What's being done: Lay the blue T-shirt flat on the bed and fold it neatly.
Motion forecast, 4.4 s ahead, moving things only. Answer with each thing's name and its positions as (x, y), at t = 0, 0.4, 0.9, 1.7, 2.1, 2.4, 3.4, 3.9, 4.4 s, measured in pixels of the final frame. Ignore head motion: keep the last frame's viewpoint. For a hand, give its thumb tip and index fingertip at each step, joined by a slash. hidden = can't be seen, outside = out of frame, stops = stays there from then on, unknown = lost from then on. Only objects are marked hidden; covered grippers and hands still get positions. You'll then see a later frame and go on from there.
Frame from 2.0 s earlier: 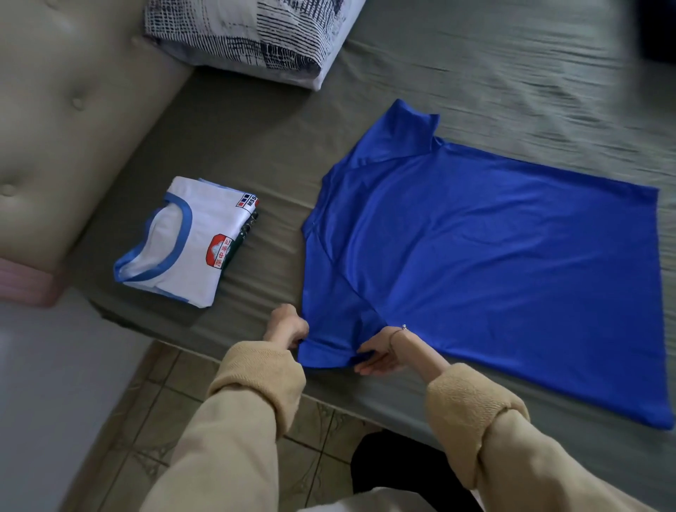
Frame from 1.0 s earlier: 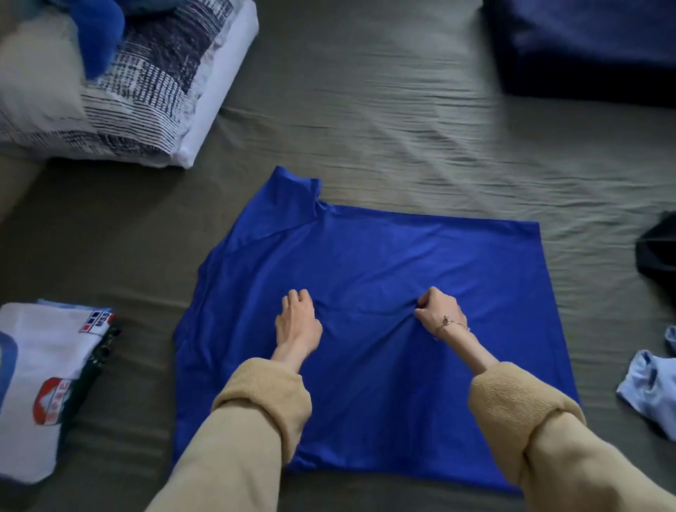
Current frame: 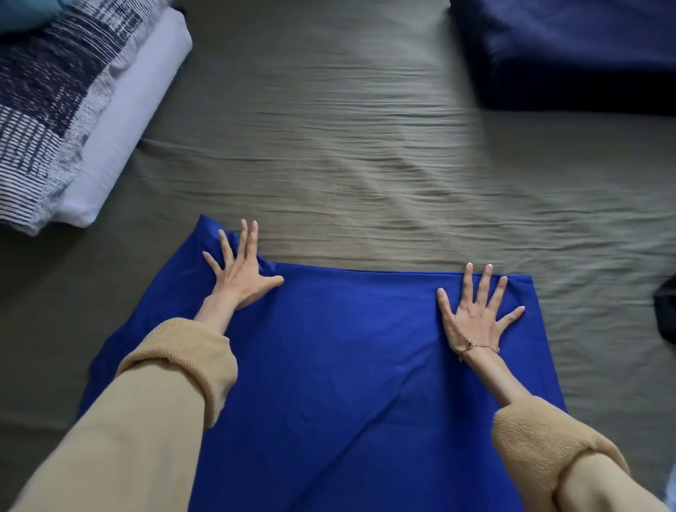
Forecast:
royal blue T-shirt with white stripes: (338, 401) (334, 422) (322, 463) (311, 470) (318, 494) outside (303, 424) (309, 427) (313, 462)
left hand: (280, 277)/(252, 222) (338, 325)/(322, 287) (369, 444)/(352, 397) outside/(403, 464) outside outside (382, 421)/(380, 410) (368, 436)/(374, 407) (233, 502)/(242, 471)
right hand: (440, 291)/(471, 265) (441, 327)/(460, 295) (454, 429)/(471, 387) (489, 483)/(515, 442) outside/(487, 475) outside (570, 444)/(573, 435) (469, 451)/(464, 432) outside/(280, 500)

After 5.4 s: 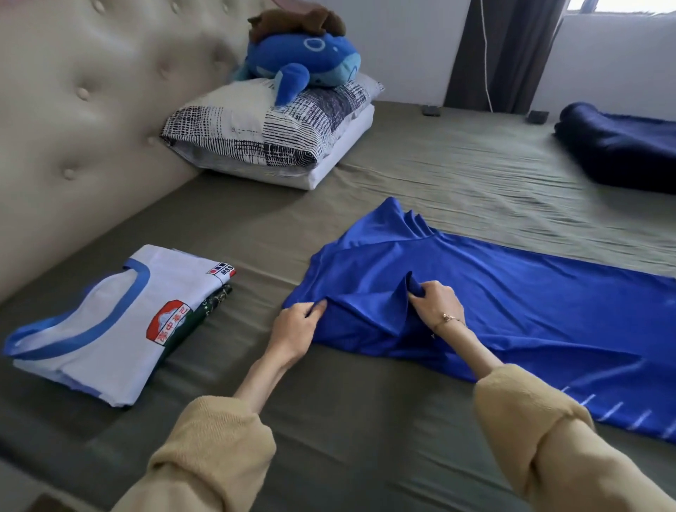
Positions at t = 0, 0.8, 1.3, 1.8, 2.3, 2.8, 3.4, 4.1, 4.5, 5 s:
royal blue T-shirt with white stripes: (491, 317) (481, 315) (483, 311) (478, 312) (494, 317) (499, 316) (510, 319) (500, 317) (511, 358) (539, 424)
left hand: (322, 299)/(307, 325) (349, 287)/(342, 284) (339, 256)/(340, 259) (400, 296)/(391, 265) (492, 346)/(488, 304) (494, 337)/(478, 294) (476, 388)/(497, 342) (370, 358)/(388, 305) (366, 399)/(386, 338) (364, 462)/(385, 393)
right hand: (406, 286)/(421, 307) (421, 298)/(423, 293) (432, 332)/(415, 309) (434, 310)/(442, 280) (563, 350)/(602, 324) (641, 375)/outside outside/(661, 380) outside/(664, 383) outside outside

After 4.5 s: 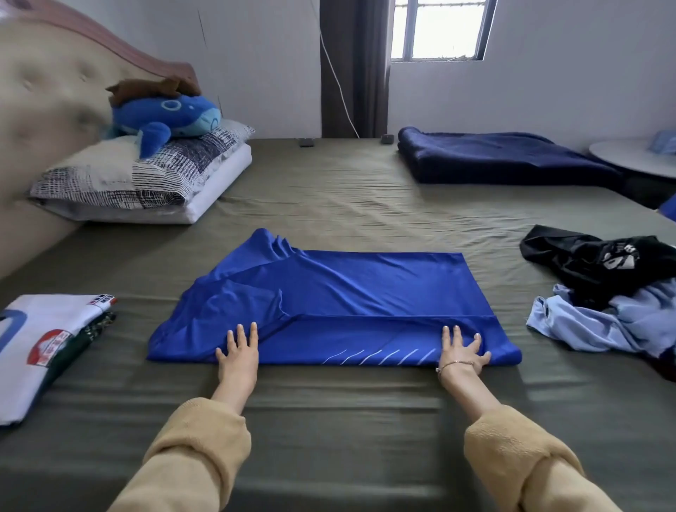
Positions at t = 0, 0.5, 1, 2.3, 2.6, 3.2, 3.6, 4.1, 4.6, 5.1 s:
royal blue T-shirt with white stripes: (333, 308) (341, 341) (343, 343) (325, 355) (321, 357) (329, 357) (338, 356) (348, 356) (320, 355) (327, 359)
left hand: (240, 368)/(250, 319) (233, 406)/(245, 354) (275, 353)/(273, 329) (298, 293)/(302, 291) (283, 317)/(288, 321) (287, 326)/(291, 323) (250, 318)/(271, 283) (227, 303)/(228, 286) (188, 280)/(205, 306) (191, 332)/(192, 329)
right hand: (435, 366)/(448, 326) (452, 408)/(473, 364) (452, 358)/(452, 343) (471, 306)/(458, 295) (489, 325)/(476, 317) (479, 332)/(469, 329) (374, 327)/(364, 328) (278, 297)/(291, 304) (226, 328)/(217, 320) (240, 359)/(196, 357)

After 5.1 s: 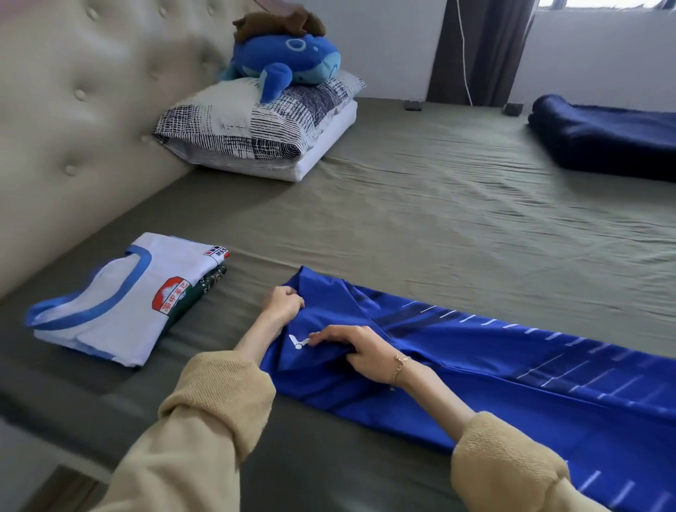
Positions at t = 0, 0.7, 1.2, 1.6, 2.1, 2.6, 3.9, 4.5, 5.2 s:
royal blue T-shirt with white stripes: (465, 380) (465, 376) (461, 367) (466, 377) (477, 384) (465, 383) (477, 384) (402, 371) (365, 351)
left hand: (300, 306)/(303, 303) (283, 322)/(303, 325) (319, 297)/(302, 322) (305, 304)/(301, 295) (384, 313)/(360, 281) (583, 394)/(567, 348) outside (378, 374)/(380, 392) (283, 351)/(269, 375)
right hand: (360, 354)/(311, 340) (330, 344)/(350, 352) (353, 340)/(353, 307) (390, 329)/(394, 317) (444, 330)/(446, 329) (646, 395)/(664, 368) outside (425, 301)/(441, 296) (304, 299)/(317, 275)

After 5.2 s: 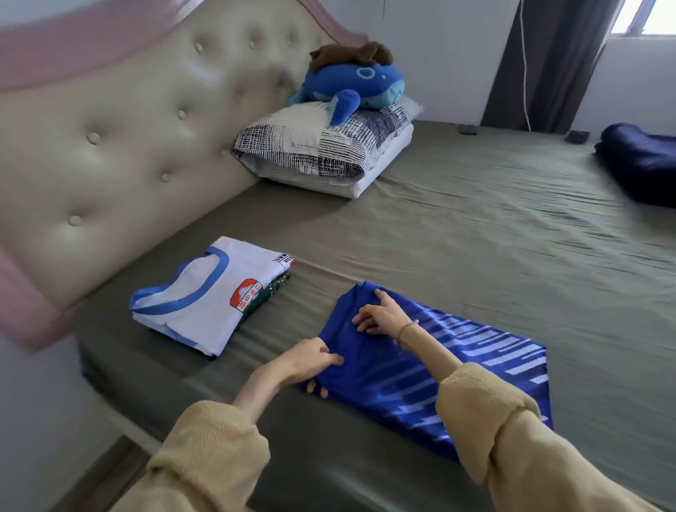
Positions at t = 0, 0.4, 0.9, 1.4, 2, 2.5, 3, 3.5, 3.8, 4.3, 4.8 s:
royal blue T-shirt with white stripes: (423, 369) (421, 372) (418, 372) (425, 374) (418, 369) (380, 355) (363, 353) (368, 350) (376, 347) (464, 259) (481, 369)
left hand: (343, 359)/(330, 380) (326, 359)/(307, 375) (449, 389)/(441, 384) (580, 497)/(525, 450) (477, 401)/(478, 404) (327, 354)/(328, 354) (307, 368)/(300, 358) (352, 303)/(327, 309) (366, 288)/(351, 294) (438, 221)/(439, 220) (422, 408)/(433, 393)
right hand: (363, 311)/(374, 289) (366, 324)/(354, 301) (498, 350)/(486, 330) (528, 353)/(538, 358) (510, 321)/(517, 300) (396, 280)/(394, 275) (367, 299)/(359, 275) (407, 306)/(426, 317) (410, 302)/(406, 306) (504, 220)/(499, 215) (515, 424)/(484, 401)

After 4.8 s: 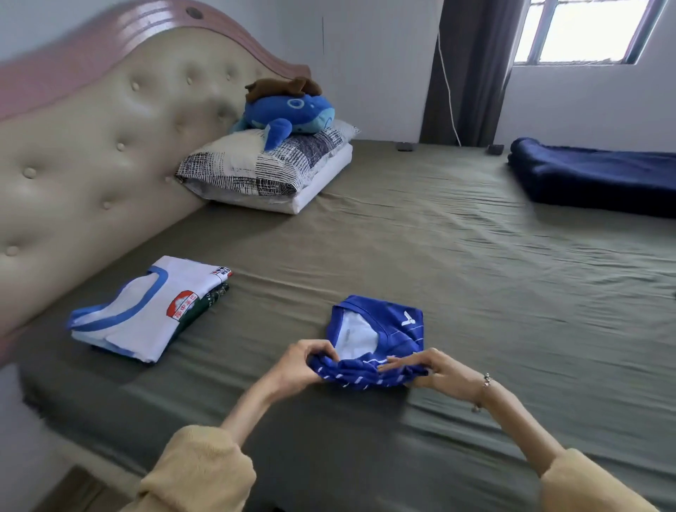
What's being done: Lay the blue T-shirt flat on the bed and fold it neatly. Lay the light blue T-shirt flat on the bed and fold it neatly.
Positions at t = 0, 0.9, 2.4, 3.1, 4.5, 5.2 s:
royal blue T-shirt with white stripes: (375, 343) (376, 363) (171, 310) (176, 306) (186, 284) (186, 284)
left hand: (330, 381)/(336, 367) (350, 355)/(326, 356) (95, 322)/(80, 310) (99, 295)/(91, 300) (268, 263)/(263, 253) (628, 363)/(612, 351)
right hand: (402, 384)/(377, 368) (393, 342)/(406, 348) (168, 287)/(171, 280) (196, 277)/(202, 276) (291, 272)/(294, 247) outside

